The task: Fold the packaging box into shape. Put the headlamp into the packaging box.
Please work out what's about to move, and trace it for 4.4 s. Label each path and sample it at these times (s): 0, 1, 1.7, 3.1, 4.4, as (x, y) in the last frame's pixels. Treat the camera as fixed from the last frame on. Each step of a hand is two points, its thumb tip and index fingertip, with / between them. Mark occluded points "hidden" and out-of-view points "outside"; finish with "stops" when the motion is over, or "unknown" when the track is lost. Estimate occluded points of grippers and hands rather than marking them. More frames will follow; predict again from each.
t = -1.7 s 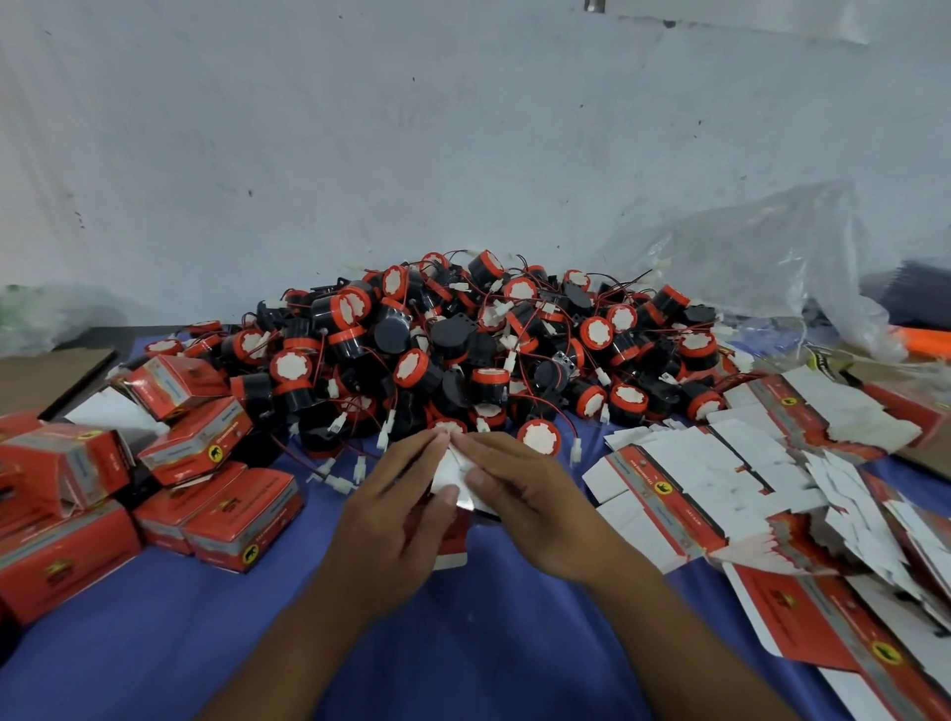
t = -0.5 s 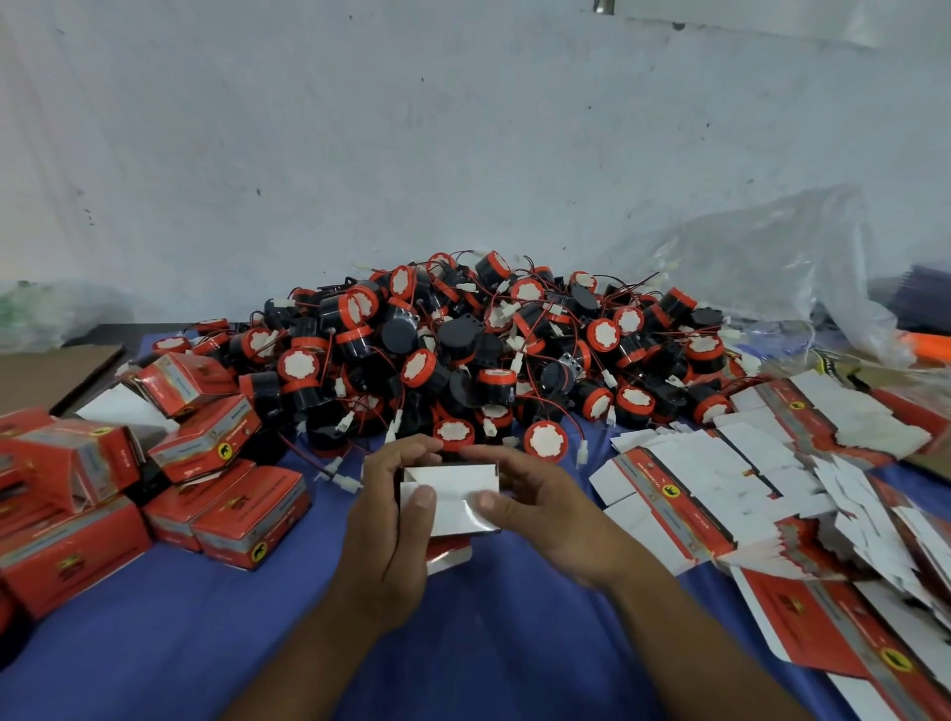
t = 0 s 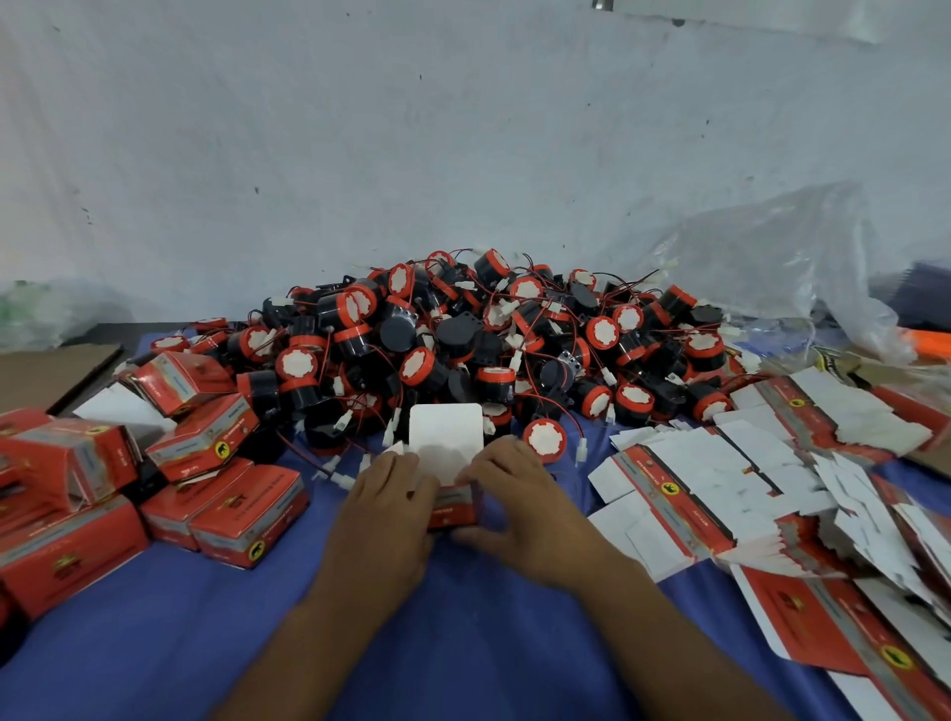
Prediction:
red cardboard packaging box: (449, 488) (426, 488) (439, 491) (425, 491) (444, 515)
red and black headlamp: (544, 439) (544, 439) (555, 397) (442, 479) (454, 507)
left hand: (422, 544)/(425, 503) (392, 473)/(380, 474) (428, 510)/(407, 471) (399, 473)/(418, 486) (424, 506)/(438, 500)
right hand: (453, 517)/(459, 483) (457, 503)/(458, 506) (532, 404)/(554, 382) (451, 500)/(456, 500) (455, 450)/(439, 477)

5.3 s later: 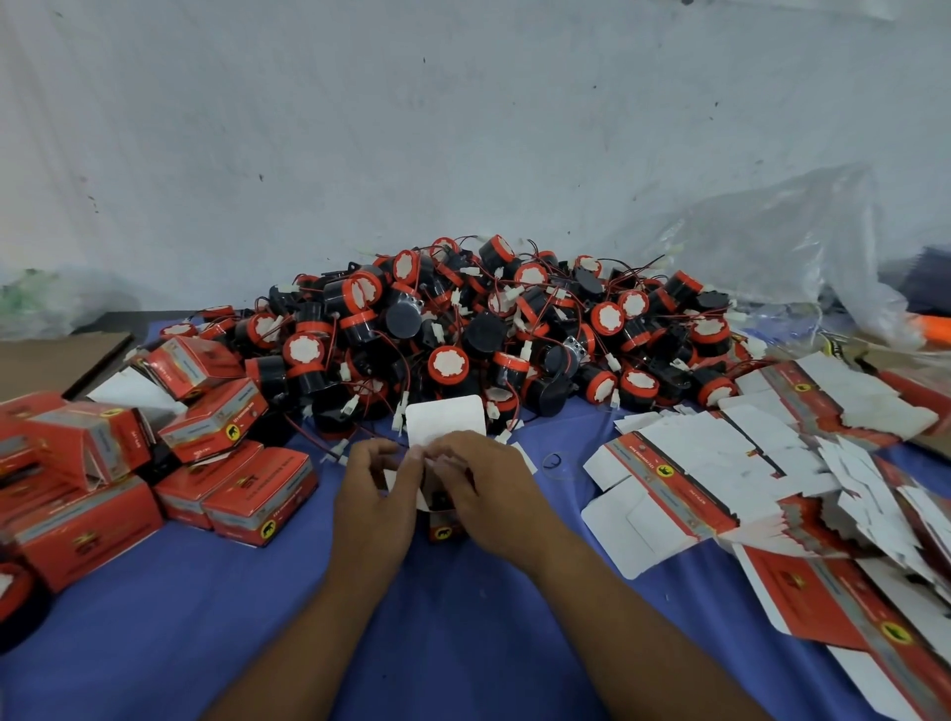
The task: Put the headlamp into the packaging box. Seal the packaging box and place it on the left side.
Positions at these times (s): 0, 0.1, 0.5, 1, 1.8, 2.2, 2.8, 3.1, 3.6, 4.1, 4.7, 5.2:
red cardboard packaging box: (444, 498) (445, 500) (452, 500) (443, 499) (460, 490) (451, 488) (446, 476) (446, 483) (445, 485) (447, 486) (449, 484) (227, 363)
left hand: (412, 448)/(407, 448) (416, 453)/(410, 460) (425, 466)/(432, 468) (424, 483)/(412, 452) (448, 477)/(450, 468) (429, 479)/(426, 457) (429, 474)/(401, 411) (428, 465)/(432, 454) (423, 464)/(435, 453) (431, 475)/(445, 454) (436, 509)/(439, 451) (244, 384)/(210, 355)
right hand: (442, 451)/(428, 456) (444, 461)/(431, 469) (440, 483)/(440, 475) (438, 481)/(441, 482) (495, 449)/(486, 437) (466, 446)/(493, 421) (455, 463)/(477, 404) (465, 445)/(462, 459) (456, 465)/(450, 448) (461, 470)/(439, 455) (460, 504)/(436, 458) (571, 460)/(629, 408)

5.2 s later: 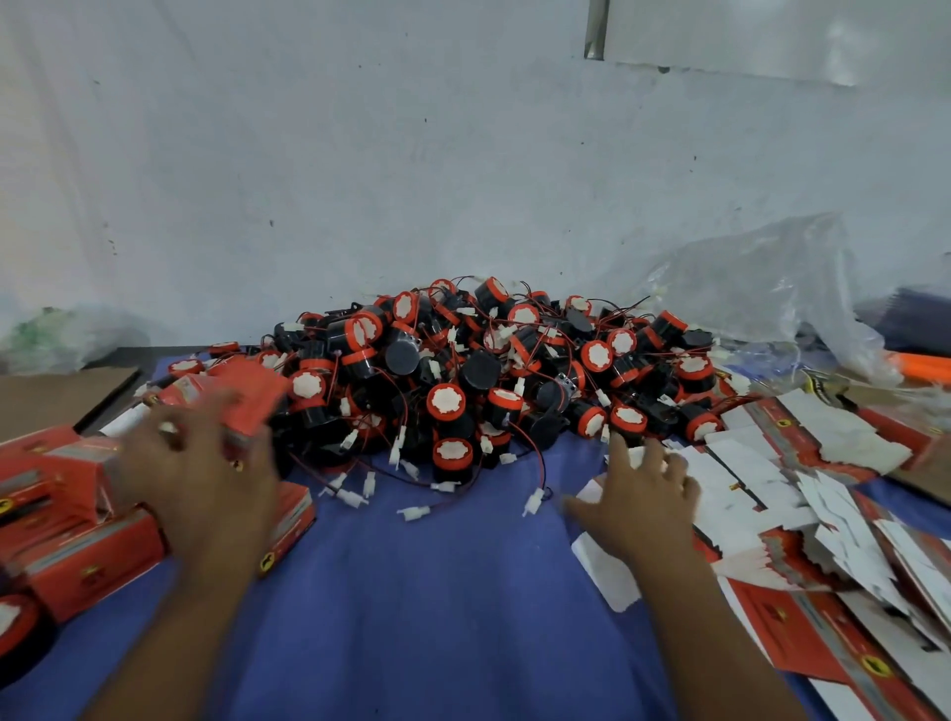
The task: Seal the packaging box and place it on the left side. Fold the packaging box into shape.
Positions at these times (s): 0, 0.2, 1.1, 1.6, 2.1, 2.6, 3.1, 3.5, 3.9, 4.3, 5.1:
red cardboard packaging box: (238, 401) (107, 399) (110, 414) stops
red cardboard packaging box: (639, 523) (641, 526) (461, 503) (432, 532) (441, 537) (457, 546) (442, 545) (441, 526) (459, 514) (450, 535) (469, 547)
left hand: (250, 421)/(220, 393) (185, 417)/(157, 426) (465, 522)/(435, 453) (451, 545)/(445, 489) (431, 571)/(405, 456) (445, 516)/(437, 487) (412, 498)/(415, 466) (421, 519)/(425, 475) (435, 516)/(411, 451) (413, 497)/(447, 503) (455, 520)/(459, 484)
right hand: (560, 494)/(615, 443) (580, 513)/(629, 481) (454, 486)/(435, 473) (430, 526)/(437, 484) (452, 512)/(469, 477) (468, 479)/(466, 471) (432, 534)/(452, 460) (450, 518)/(450, 470) (463, 493)/(467, 448) (457, 487)/(447, 485) (466, 479)/(445, 473)

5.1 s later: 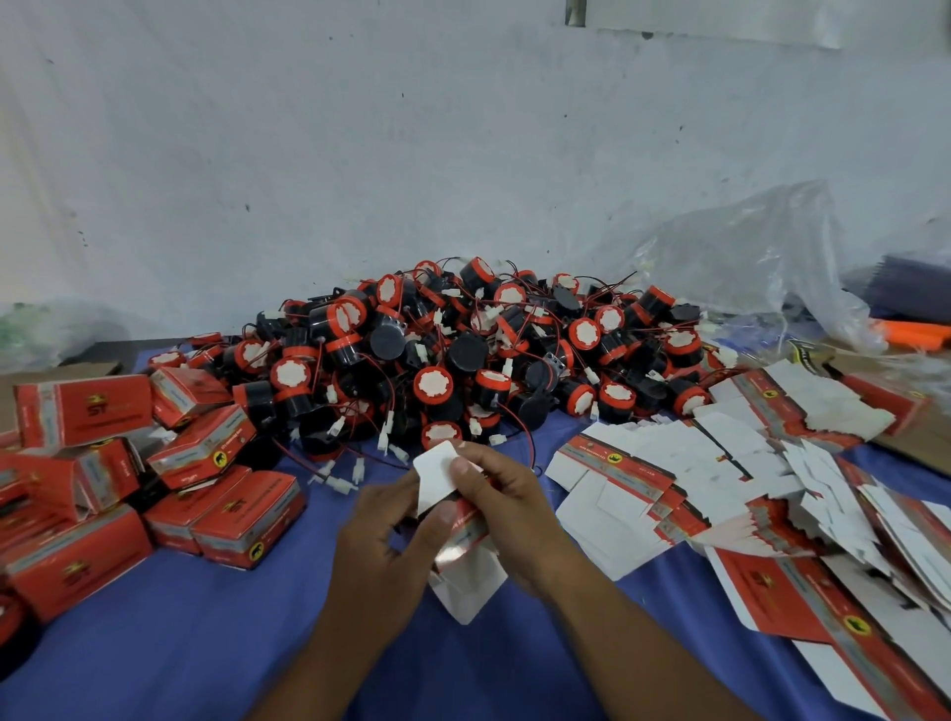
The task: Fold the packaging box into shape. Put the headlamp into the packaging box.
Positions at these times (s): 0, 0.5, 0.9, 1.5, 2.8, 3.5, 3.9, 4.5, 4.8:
red cardboard packaging box: (453, 528) (473, 531) (436, 522) (439, 519) (418, 502) (429, 508) (410, 495) (422, 497) (445, 514)
red and black headlamp: (533, 409) (533, 409) (533, 409) (533, 409) (533, 409) (533, 409) (533, 409) (507, 399) (491, 408)
left hand: (442, 501)/(446, 466) (454, 504)/(471, 458) (453, 517)/(432, 450) (462, 550)/(430, 464) (443, 572)/(424, 480) (425, 534)/(412, 516) (403, 519)/(379, 477) (419, 520)/(392, 472) (434, 534)/(412, 478)
right hand: (453, 460)/(432, 455) (469, 451)/(431, 445) (434, 466)/(424, 468) (431, 488)/(429, 444) (434, 533)/(426, 479) (471, 456)/(481, 454) (450, 455)/(466, 420) (506, 401)/(510, 394) (472, 412)/(499, 409)

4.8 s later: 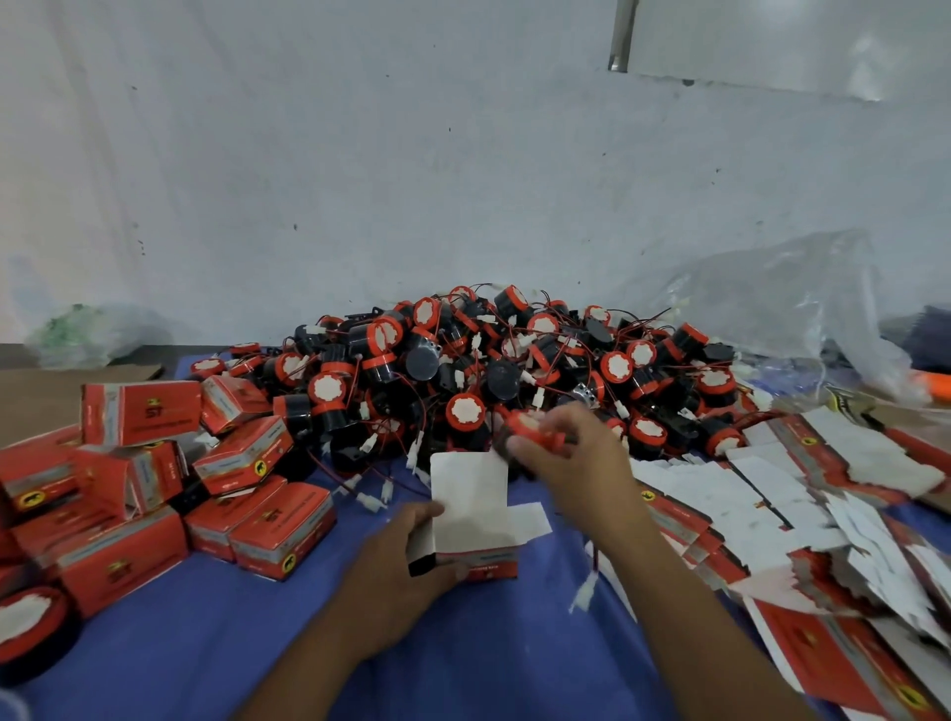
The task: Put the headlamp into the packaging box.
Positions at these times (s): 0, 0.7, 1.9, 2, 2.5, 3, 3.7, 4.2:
red cardboard packaging box: (475, 540) (468, 548) (468, 550) (469, 550) (483, 558) (469, 543) (474, 543) (468, 535)
red and black headlamp: (535, 437) (466, 525) (470, 544) (470, 544) (478, 551) (467, 529) (475, 531) hidden
left hand: (464, 559)/(444, 500) (468, 567)/(456, 490) (465, 566)/(475, 532) (465, 564)/(476, 529) (474, 576)/(484, 540) (454, 545)/(443, 516) (472, 544)/(419, 476) (457, 534)/(459, 506)
right hand: (510, 439)/(537, 438) (483, 528)/(469, 507) (481, 516)/(471, 520) (484, 513)/(471, 511) (498, 526)/(522, 503) (494, 498)/(492, 518) (492, 505)/(507, 514) (481, 523)/(497, 464)

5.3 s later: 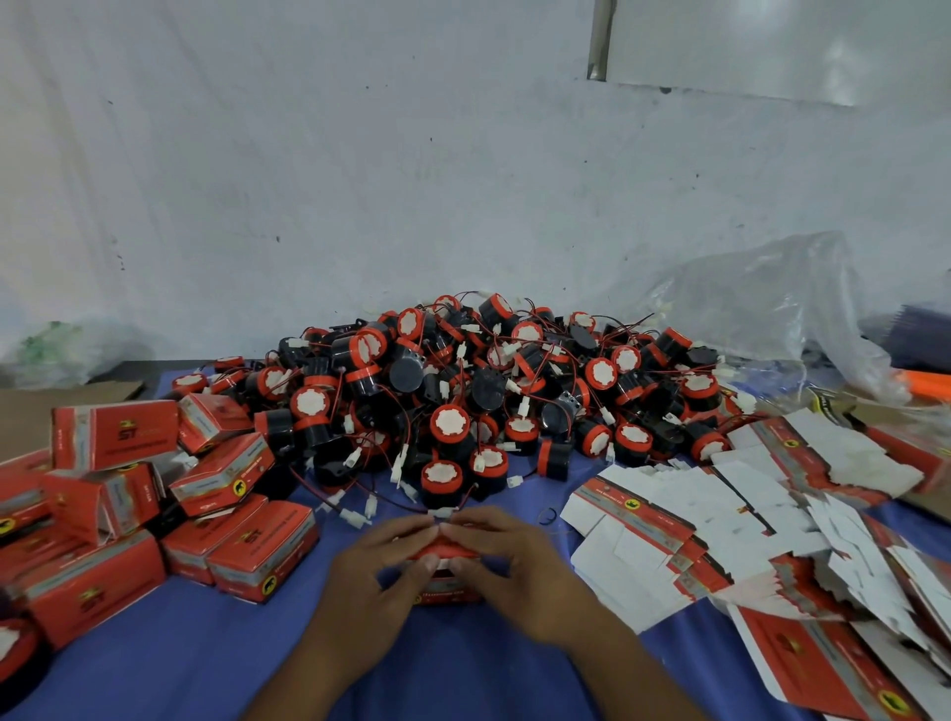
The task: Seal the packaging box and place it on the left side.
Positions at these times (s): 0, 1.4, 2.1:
red cardboard packaging box: (443, 565) (426, 531) (253, 494)
left hand: (433, 554)/(444, 521) (421, 563)/(415, 521) (284, 516)/(259, 468)
right hand: (452, 553)/(439, 519) (470, 538)/(471, 494) (603, 524)/(650, 491)

